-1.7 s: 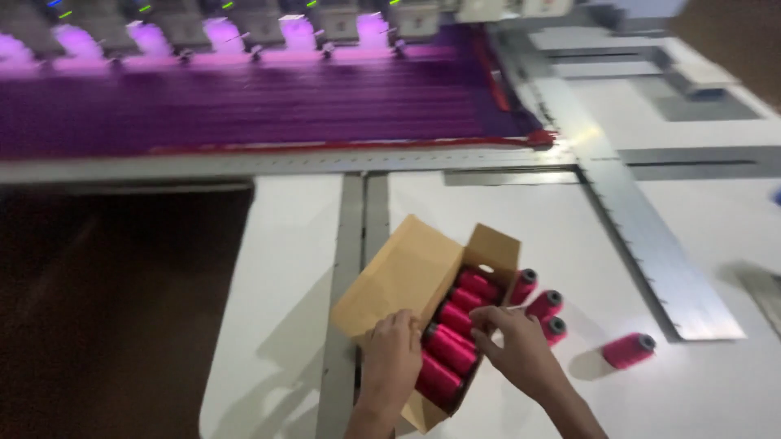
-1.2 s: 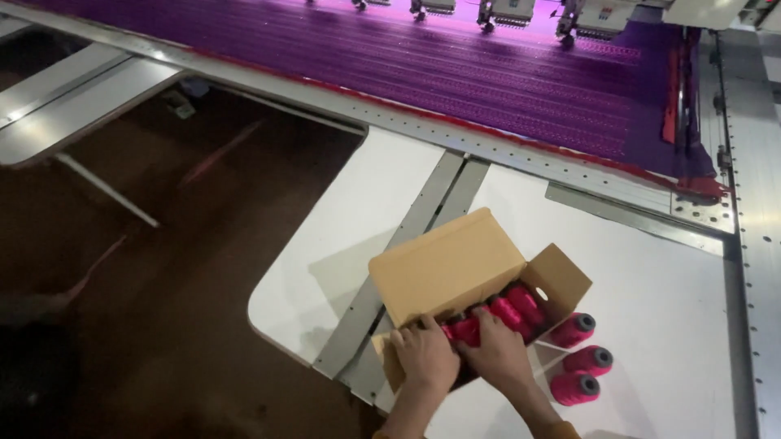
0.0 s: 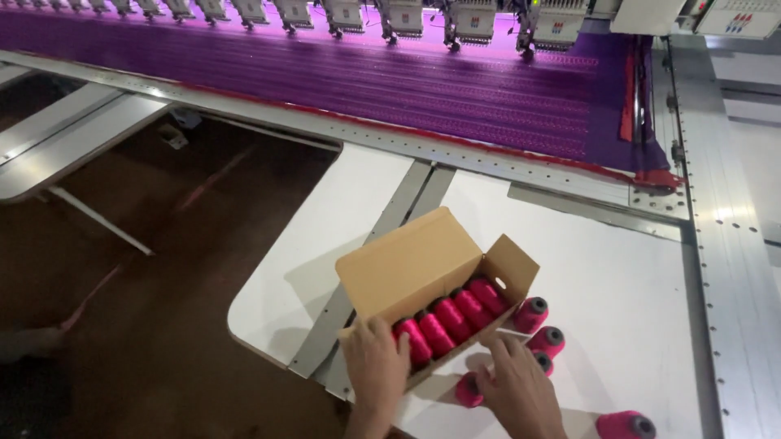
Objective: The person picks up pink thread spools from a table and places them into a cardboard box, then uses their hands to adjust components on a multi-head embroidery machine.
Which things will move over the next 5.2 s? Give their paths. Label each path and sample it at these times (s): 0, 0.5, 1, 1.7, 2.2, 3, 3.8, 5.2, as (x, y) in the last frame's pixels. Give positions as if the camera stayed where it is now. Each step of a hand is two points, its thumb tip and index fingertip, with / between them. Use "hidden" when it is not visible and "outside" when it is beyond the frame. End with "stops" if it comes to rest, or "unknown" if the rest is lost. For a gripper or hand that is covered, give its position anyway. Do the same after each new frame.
cardboard box: (430, 299) (407, 288) (339, 266) (300, 261) stops
pink thread spool: hidden hidden (320, 308) (390, 312) (416, 329) (430, 313) stops
pink thread spool: (432, 334) (432, 334) (432, 334) (432, 334) (329, 299) (388, 326) hidden (383, 306)
pink thread spool: (488, 296) (488, 296) (488, 296) (488, 296) (488, 296) (488, 296) (362, 288) (383, 361)
left hand: (407, 331)/(386, 332) (354, 319)/(344, 312) (286, 286)/(280, 284) (274, 274)/(268, 274) (315, 299)/(301, 285) (309, 313)/(323, 287) (299, 295)/(291, 308) (382, 371)/(381, 345)
right hand: (481, 371)/(481, 341) (374, 333)/(385, 314) (329, 311)/(330, 285) (403, 309)/(402, 313) (400, 335)/(421, 326) (334, 339)/(354, 292) (345, 305)/(347, 301) (429, 309)/(458, 300)

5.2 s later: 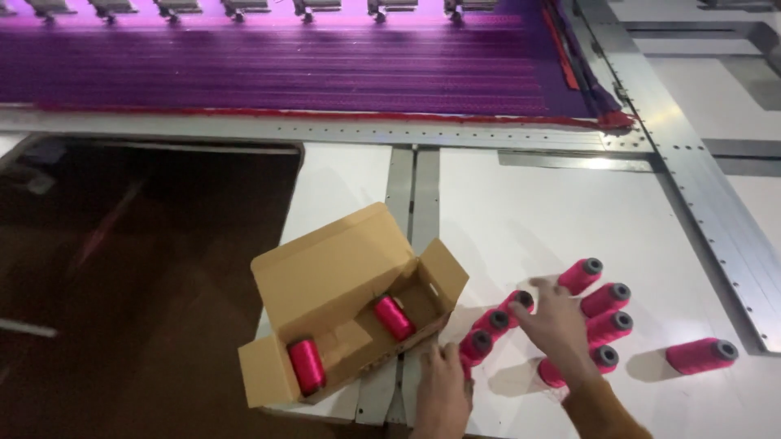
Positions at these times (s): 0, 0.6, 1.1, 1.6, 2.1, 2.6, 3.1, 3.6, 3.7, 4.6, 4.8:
pink thread spool: (306, 365) (327, 337) (344, 313) (411, 358) (431, 360) (417, 354) (428, 312) (450, 313) (448, 311) (424, 330) (421, 310)
pink thread spool: (393, 317) (379, 309) (409, 289) (527, 326) (524, 352) (523, 345) stops
pink thread spool: (465, 370) (476, 373) (485, 376) stops
left hand: (470, 381)/(457, 354) (327, 354)/(314, 349) (357, 329)/(347, 309) (415, 381)/(411, 327) (425, 370)/(432, 334) (406, 337)/(415, 331) (375, 350)/(386, 349) (282, 313)/(293, 316) (309, 303)/(333, 307) (277, 371)/(297, 358) (192, 359)/(171, 349)
right hand: (511, 302)/(531, 283) (386, 331)/(383, 327) (412, 310)/(399, 289) (527, 333)/(536, 313) (530, 359)/(536, 352) (414, 381)/(409, 321) (427, 310)/(419, 302) (465, 287)/(431, 305) (460, 289)/(432, 298) (423, 315)/(409, 309) (412, 292)/(422, 288)

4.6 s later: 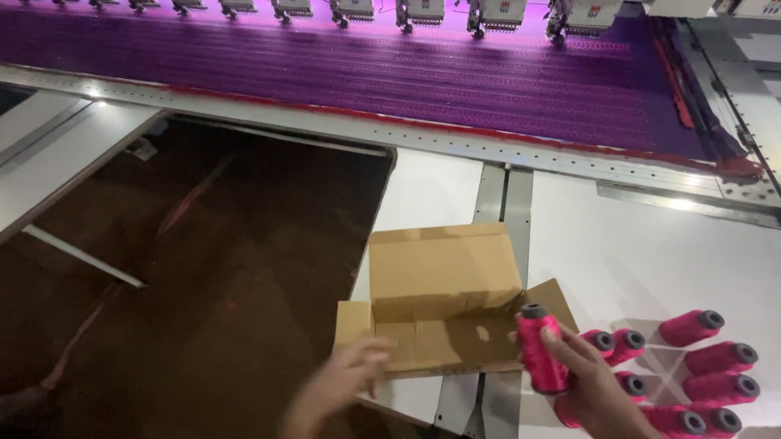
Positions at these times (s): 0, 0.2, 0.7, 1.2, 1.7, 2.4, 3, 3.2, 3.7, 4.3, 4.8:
cardboard box: (447, 305) (447, 305) (441, 302) (417, 298) stops
pink thread spool: (542, 350) (539, 330) (490, 307) (487, 307) (485, 307) (485, 301) stops
pink thread spool: (590, 374) (590, 374) (590, 374) (590, 374) (590, 374) (588, 368) (516, 294) (532, 295) (518, 324) (500, 331) (489, 357)
left hand: (385, 359)/(398, 351) (302, 332)/(284, 320) (370, 333)/(357, 326) (361, 344)/(352, 349) (466, 329)/(475, 309) (484, 325)/(493, 315) (493, 335)/(508, 357) (431, 317)/(443, 340) (400, 273)/(421, 271) (463, 344)/(471, 335) (449, 373)/(460, 364)
right hand: (545, 335)/(520, 326) (536, 311)/(534, 308) (475, 315)/(497, 312) (479, 288)/(482, 291) (584, 352)/(593, 345) (586, 370)/(598, 361) (516, 310)/(513, 280) (537, 297)/(520, 279) (528, 299)/(485, 307) (480, 325)/(468, 310) (469, 339)/(463, 353)

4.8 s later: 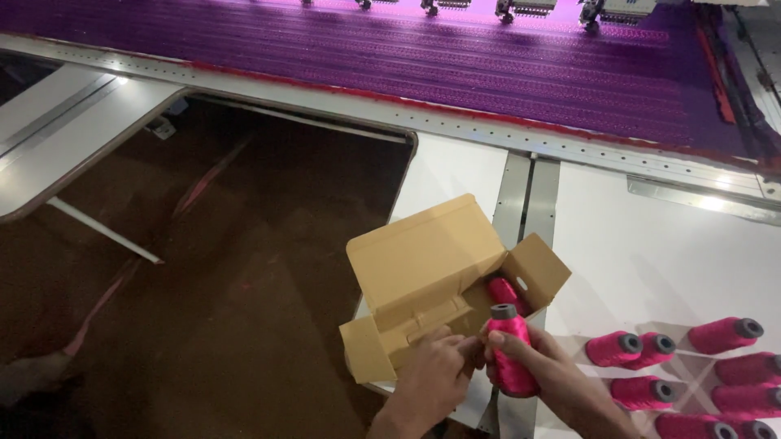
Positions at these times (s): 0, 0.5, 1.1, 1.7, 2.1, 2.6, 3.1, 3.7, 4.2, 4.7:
pink thread spool: (511, 351) (532, 338) (490, 289) (482, 297) (483, 306) stops
pink thread spool: (597, 411) (597, 411) (597, 411) (597, 411) (597, 411) (596, 414) (582, 387) (505, 326) (436, 288) (496, 322)
left hand: (467, 365)/(479, 356) (420, 333)/(433, 333) (395, 325)/(380, 330) (384, 335)/(380, 335) (454, 336)/(459, 325) (540, 360)/(562, 357) (565, 416)/(572, 353) (512, 343)/(517, 327) (434, 301)/(445, 275) (485, 334)/(496, 313)
right hand: (491, 332)/(484, 345) (524, 314)/(504, 320) (490, 308)/(503, 291) (493, 299)/(498, 304) (563, 331)/(571, 340) (595, 407)/(597, 378) (578, 403)/(581, 368) (542, 309)/(512, 284) (536, 324)/(532, 333) (501, 323)/(477, 298)

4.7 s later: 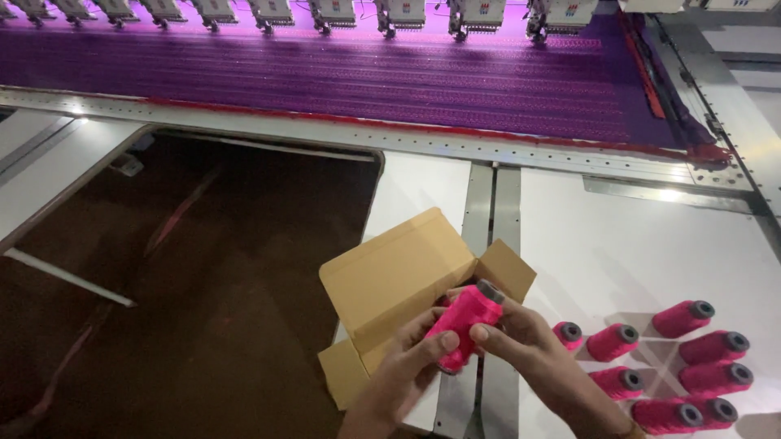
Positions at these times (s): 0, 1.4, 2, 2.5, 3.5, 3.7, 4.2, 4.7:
cardboard box: (409, 302) (409, 302) (410, 307) (423, 295) (401, 269) (401, 269) hidden hidden
pink thread spool: (464, 327) (563, 380) (460, 302) (450, 308) hidden hidden hidden hidden
left hand: (454, 339)/(466, 318) (492, 421)/(522, 422) (445, 391)/(447, 377) (419, 381)/(430, 372) (246, 306)/(233, 284) (111, 318)/(92, 294) (19, 254)/(4, 235) (143, 115)/(134, 99)
right hand: (469, 327)/(447, 305) (560, 354)/(523, 360) (450, 294)/(460, 285) (441, 319)/(455, 299) (334, 278)/(344, 263) (205, 279)/(218, 257) (94, 234)/(115, 213) (186, 130)/(200, 107)

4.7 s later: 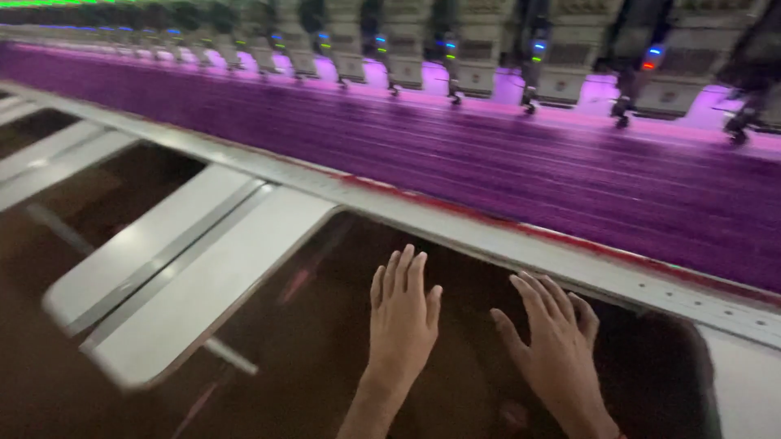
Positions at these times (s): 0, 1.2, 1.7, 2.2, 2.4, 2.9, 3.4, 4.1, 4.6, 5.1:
left hand: (437, 286)/(422, 255) (613, 129)/(614, 127) (635, 93)/(637, 88) (634, 104)/(636, 103) (623, 127)/(630, 129) (631, 107)/(631, 114) (623, 105)/(633, 120) (631, 112)/(635, 113) (618, 112)/(621, 116) (639, 110)/(639, 117)
right hand: (494, 318)/(511, 280) (626, 136)/(628, 133) (639, 89)/(636, 89) (642, 125)/(641, 116) (617, 139)/(622, 113) (643, 108)/(640, 111) stops

